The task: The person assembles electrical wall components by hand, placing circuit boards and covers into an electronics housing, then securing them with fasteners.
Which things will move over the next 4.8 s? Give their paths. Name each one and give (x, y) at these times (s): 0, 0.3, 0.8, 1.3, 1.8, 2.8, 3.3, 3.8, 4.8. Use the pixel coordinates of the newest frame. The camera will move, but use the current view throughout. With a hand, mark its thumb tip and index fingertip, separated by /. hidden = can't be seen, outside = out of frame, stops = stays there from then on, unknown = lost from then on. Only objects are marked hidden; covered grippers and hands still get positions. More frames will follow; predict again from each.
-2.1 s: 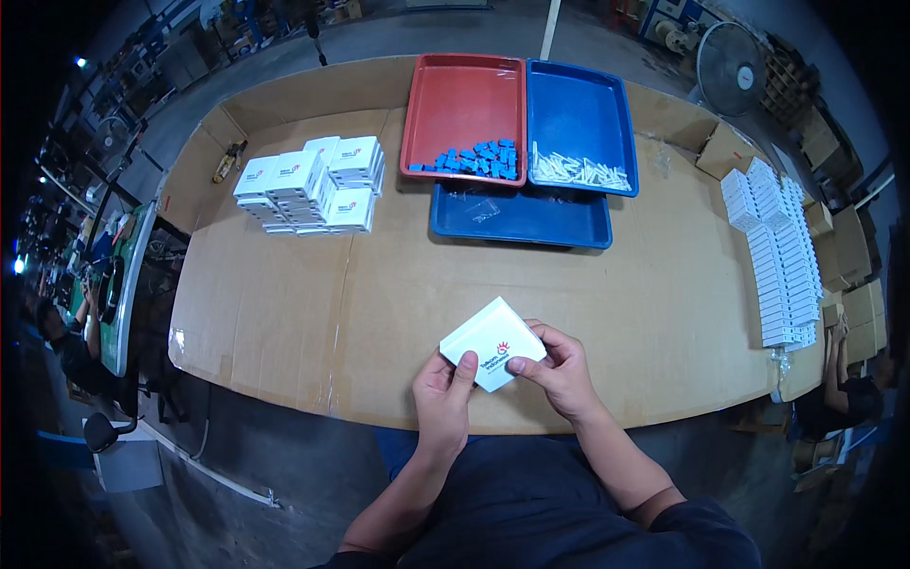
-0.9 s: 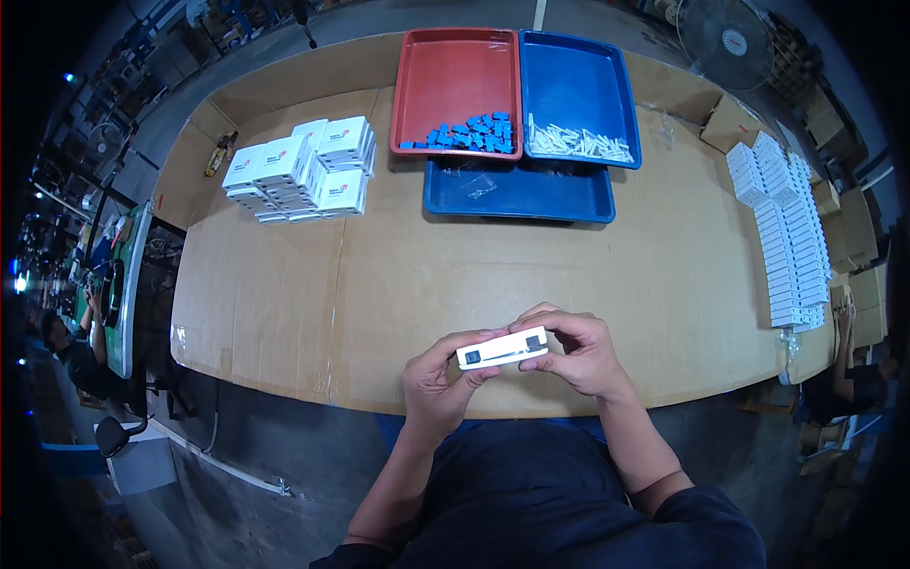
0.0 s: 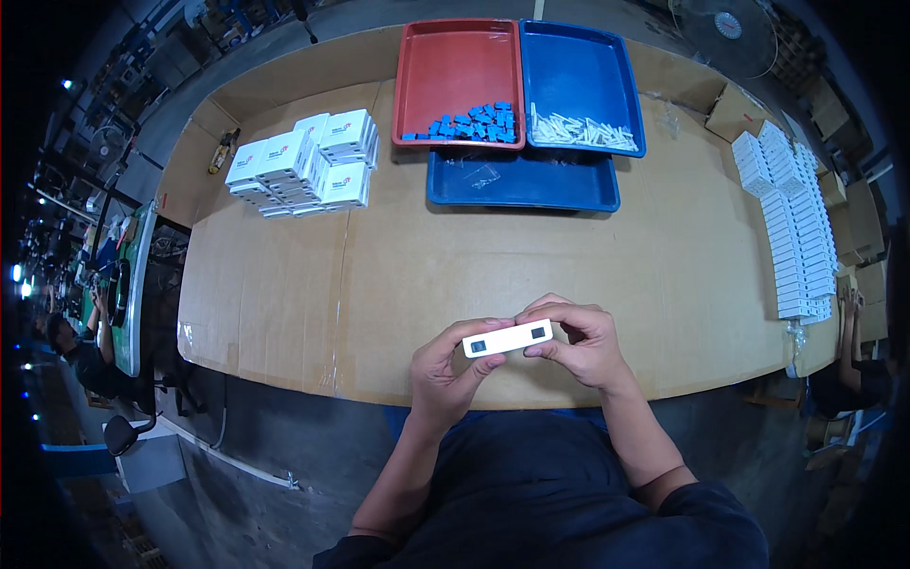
white square housing box with logo: (508, 339) (509, 330) (519, 327) (504, 313) (536, 306) (597, 288) (705, 251) (794, 209) (791, 192)
left hand: (503, 357)/(492, 320) (498, 353)/(486, 320) (487, 339)/(497, 314) (483, 325)/(490, 307) (523, 356)/(502, 314) (548, 360)/(541, 316) (561, 374)/(565, 365) (541, 356)/(536, 360) (555, 360)/(552, 359)
right hand: (525, 354)/(521, 326) (524, 351)/(523, 314) (540, 312)/(537, 284) (544, 294)/(530, 272) (508, 346)/(538, 263) (550, 339)/(591, 244) (662, 266)/(702, 240) (777, 199)/(802, 214) (770, 185)/(781, 195)

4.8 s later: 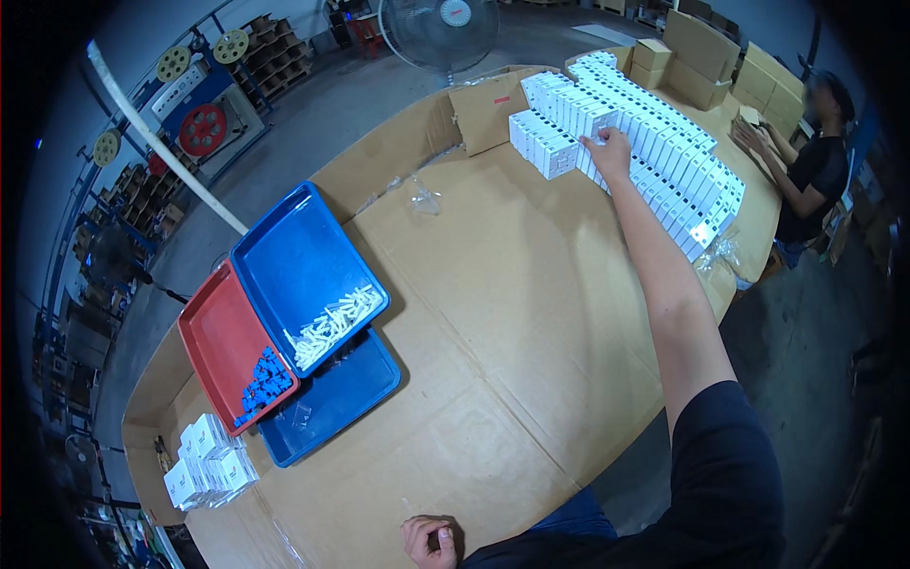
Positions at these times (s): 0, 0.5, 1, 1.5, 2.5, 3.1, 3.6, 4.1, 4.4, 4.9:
white square housing base plate: (209, 435) (209, 435) (209, 435) (209, 435) (170, 464) (344, 537) (357, 545) (380, 557) (381, 568) outside
white square housing cover with logo: (205, 431) (205, 431) (205, 431) (205, 431) (166, 458) (341, 533) (359, 544) (384, 558) (388, 568) outside
left hand: (445, 527)/(446, 525) (440, 524)/(439, 521) (333, 550)/(323, 546) (326, 551)/(323, 548) (330, 553)/(326, 551) (312, 526)/(350, 502) (341, 541)/(371, 512) (365, 551)/(397, 525) (370, 561)/(394, 534) outside/(345, 549)
right hand: (581, 138)/(601, 135) (516, 367)/(513, 360) (316, 442)/(307, 430) (199, 415)/(197, 399) (173, 442)/(167, 424) (338, 540)/(307, 504) outside/(331, 523) outside/(361, 543) outside/(365, 555) outside

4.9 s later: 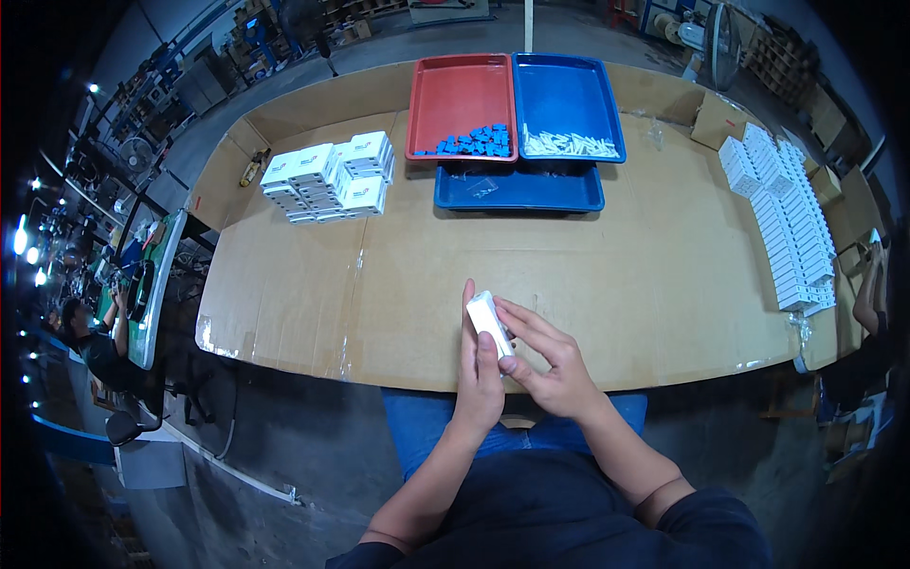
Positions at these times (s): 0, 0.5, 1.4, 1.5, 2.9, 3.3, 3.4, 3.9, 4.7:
white square housing base plate: (486, 329) (490, 350) (491, 346) (493, 354) (487, 349) (504, 369) (504, 367) (502, 369) (475, 344)
white square housing cover with logo: (495, 326) (500, 346) (502, 344) (504, 350) (501, 347) (517, 365) (518, 365) (515, 368) (494, 347)
left hand: (487, 332)/(472, 292) (498, 357)/(481, 307) (510, 369)/(476, 301) (508, 377)/(478, 309) (495, 385)/(468, 312) (477, 336)/(520, 329) (479, 336)/(523, 331) (481, 339)/(519, 333) (472, 343)/(473, 315)
right hand: (500, 363)/(499, 312) (513, 378)/(505, 329) (500, 370)/(500, 318) (498, 374)/(501, 322) (508, 368)/(500, 328) (509, 403)/(504, 336) (506, 401)/(504, 336) (501, 410)/(505, 342) (512, 381)/(501, 335)

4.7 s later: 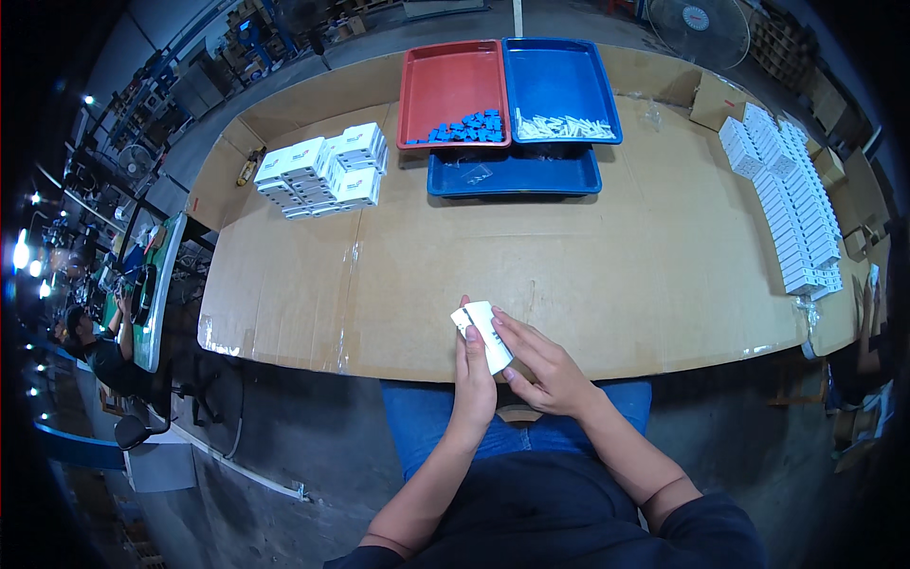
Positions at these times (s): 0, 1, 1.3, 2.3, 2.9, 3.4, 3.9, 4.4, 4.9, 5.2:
white square housing base plate: (471, 331) (476, 335) (465, 331) (473, 333) (482, 344) (479, 350) (478, 358) (471, 368) (459, 382) (457, 380)
white square housing cover with logo: (489, 334) (489, 332) (480, 330) (490, 335) (493, 339) (489, 345) (489, 354) (483, 362) (472, 372) (470, 371)
left hand: (466, 330)/(469, 303) (467, 328)/(494, 331) (456, 324)/(471, 310) (468, 352)/(468, 294) (503, 376)/(465, 301) (482, 371)/(466, 313) (471, 380)/(464, 317) (467, 389)/(461, 324) (448, 407)/(454, 337) (448, 408)/(450, 338)
right hand: (509, 369)/(496, 321) (507, 355)/(501, 328) (503, 355)/(493, 325) (496, 373)/(497, 329) (498, 349)/(485, 324) (485, 369)/(484, 328) (485, 373)/(481, 330) (483, 379)/(477, 334) (473, 393)/(468, 344) (470, 393)/(465, 345)

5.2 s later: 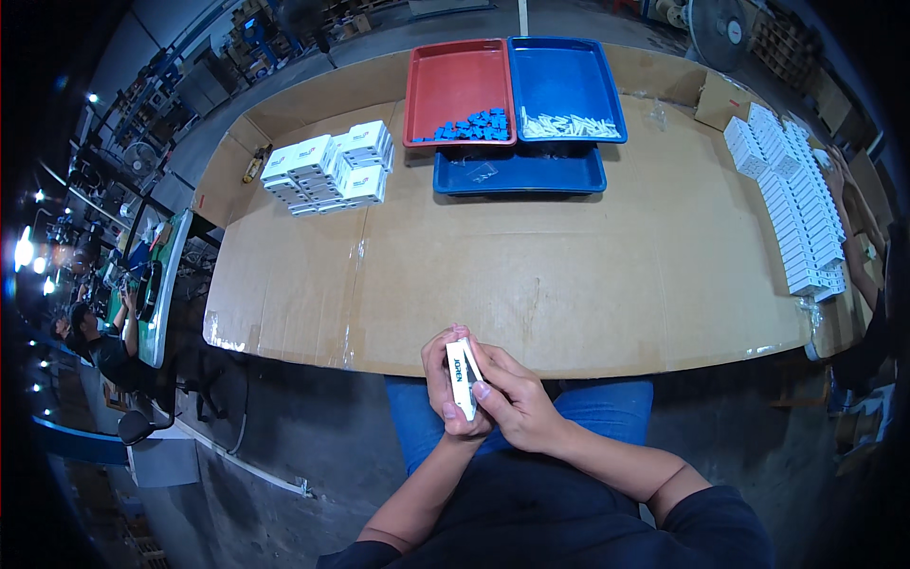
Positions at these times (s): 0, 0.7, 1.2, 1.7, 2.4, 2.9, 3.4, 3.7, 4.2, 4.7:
white square housing base plate: (459, 377) (477, 368) (473, 377) (475, 345) (495, 365) (516, 339) (475, 332) (482, 335) (481, 343) (500, 334)
white square housing cover with logo: (472, 368) (487, 361) (484, 366) (489, 341) (509, 363) (528, 332) (493, 334) (495, 333) (494, 340) (509, 330)
left hand: (450, 405)/(453, 335) (508, 408)/(456, 322) (470, 403)/(462, 332) (502, 386)/(454, 306) (468, 337)/(517, 328) (513, 358)/(494, 307) (478, 336)/(489, 322) (484, 335)/(500, 329) (479, 342)/(495, 334) (521, 366)/(471, 296)
right hand: (472, 390)/(468, 342) (479, 371)/(478, 324) (481, 377)/(474, 334) (511, 341)/(487, 324) (498, 407)/(496, 335) (558, 343)/(517, 303) (505, 367)/(502, 326) (509, 363)/(505, 330) (511, 367)/(502, 338) (521, 335)/(506, 325)

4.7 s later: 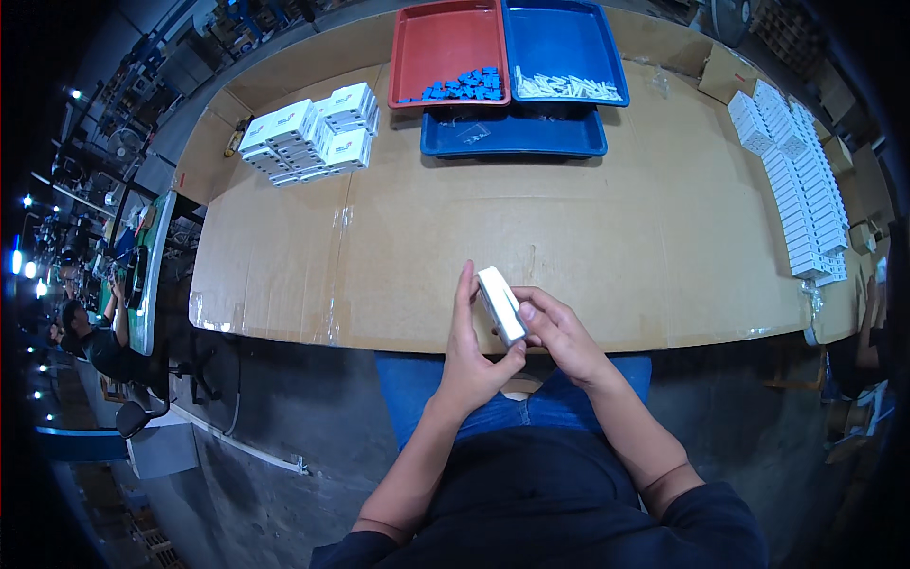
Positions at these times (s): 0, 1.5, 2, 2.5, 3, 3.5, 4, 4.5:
white square housing base plate: (496, 306) (487, 319) (478, 336) (464, 314) (502, 376) (507, 387) (514, 341) (476, 278)
white square housing cover with logo: (506, 302) (497, 314) (491, 333) (482, 313) (516, 374) (519, 387) (561, 300) (573, 288)
left hand: (518, 340)/(465, 265) (507, 348)/(467, 274) (462, 361)/(470, 291) (468, 349)/(462, 280) (474, 331)/(530, 329) (485, 349)/(529, 345) (474, 309)/(530, 311) (466, 301)/(453, 270)
right hand: (519, 307)/(503, 295) (494, 327)/(490, 294) (486, 346)/(488, 298) (495, 339)/(498, 291) (496, 417)/(490, 343) (503, 417)/(500, 360) (559, 313)/(549, 268) (565, 320)/(573, 307)

